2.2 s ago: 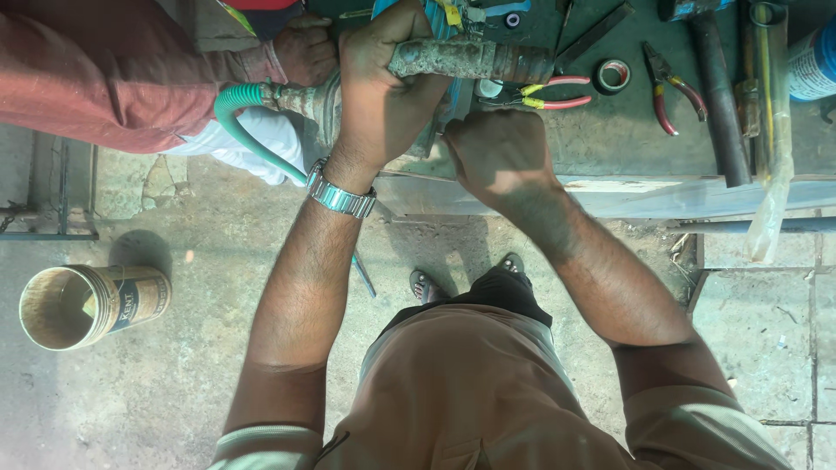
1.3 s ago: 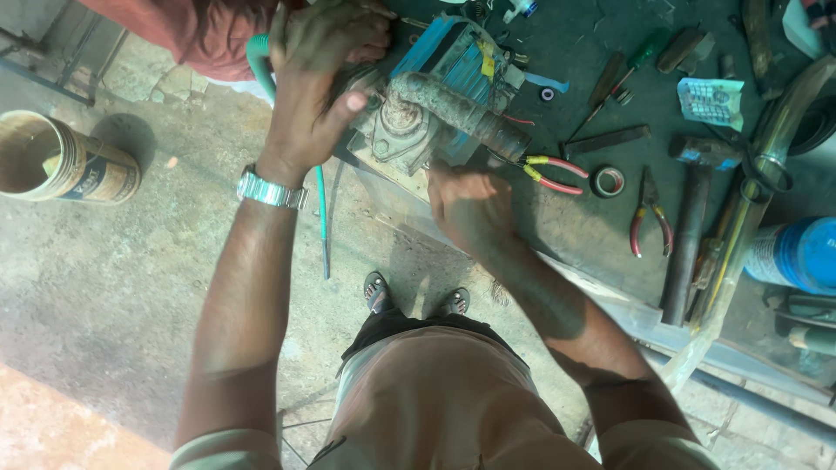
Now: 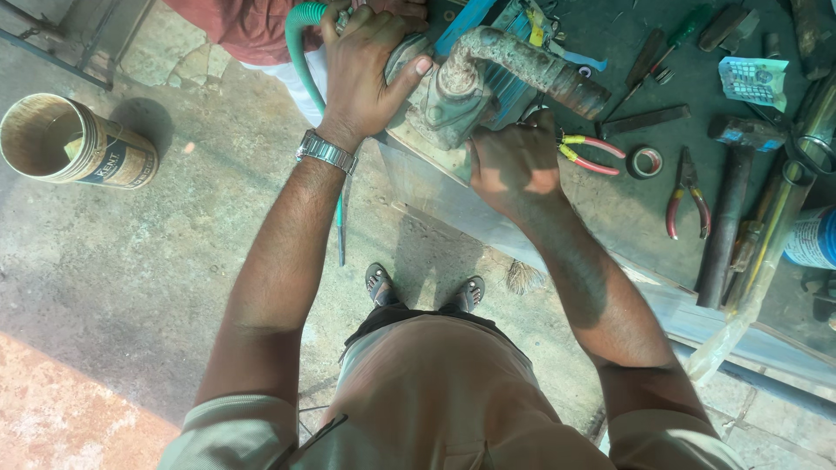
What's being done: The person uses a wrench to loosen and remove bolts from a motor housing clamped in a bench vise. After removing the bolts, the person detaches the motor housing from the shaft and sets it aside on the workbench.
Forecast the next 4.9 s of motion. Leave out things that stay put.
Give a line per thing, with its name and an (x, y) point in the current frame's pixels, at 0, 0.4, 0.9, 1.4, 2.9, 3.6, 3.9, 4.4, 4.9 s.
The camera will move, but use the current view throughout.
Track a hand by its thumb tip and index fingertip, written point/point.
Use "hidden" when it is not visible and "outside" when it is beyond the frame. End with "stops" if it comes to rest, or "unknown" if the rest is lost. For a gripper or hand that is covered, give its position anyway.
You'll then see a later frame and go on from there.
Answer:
small metal wrench: (470, 141) (472, 122) (471, 133) (473, 128) (475, 139) (471, 149) stops
right hand: (471, 150)/(477, 141) (463, 139)/(461, 131) (466, 143)/(474, 143) (460, 146)/(461, 149) (474, 146)/(477, 141) stops

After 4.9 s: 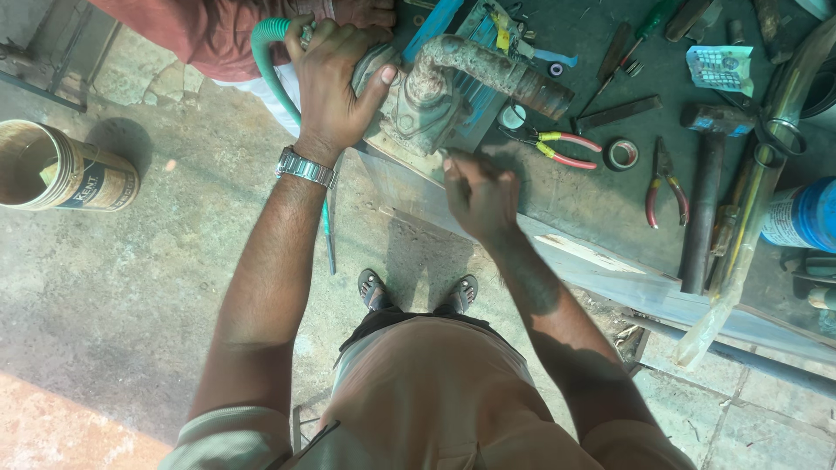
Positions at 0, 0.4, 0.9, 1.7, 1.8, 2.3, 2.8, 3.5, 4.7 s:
small metal wrench: (443, 154) (452, 146) (443, 152) (448, 152) (448, 148) (443, 149) (444, 150) hidden (457, 164)
left hand: (394, 70)/(384, 38) (399, 71)/(386, 36) (400, 74)/(388, 42) (401, 71)/(389, 40) (400, 71)/(388, 40) (399, 75)/(388, 44) (392, 70)/(390, 47) (391, 68)/(389, 49) (411, 81)/(405, 56)
right hand: (451, 167)/(448, 156) (453, 157)/(457, 152) (446, 162)/(452, 154) (451, 160)/(455, 154) (451, 163)/(455, 156) (443, 153)/(450, 148) (439, 155)/(445, 156) (447, 157)/(452, 150) (455, 165)/(476, 175)

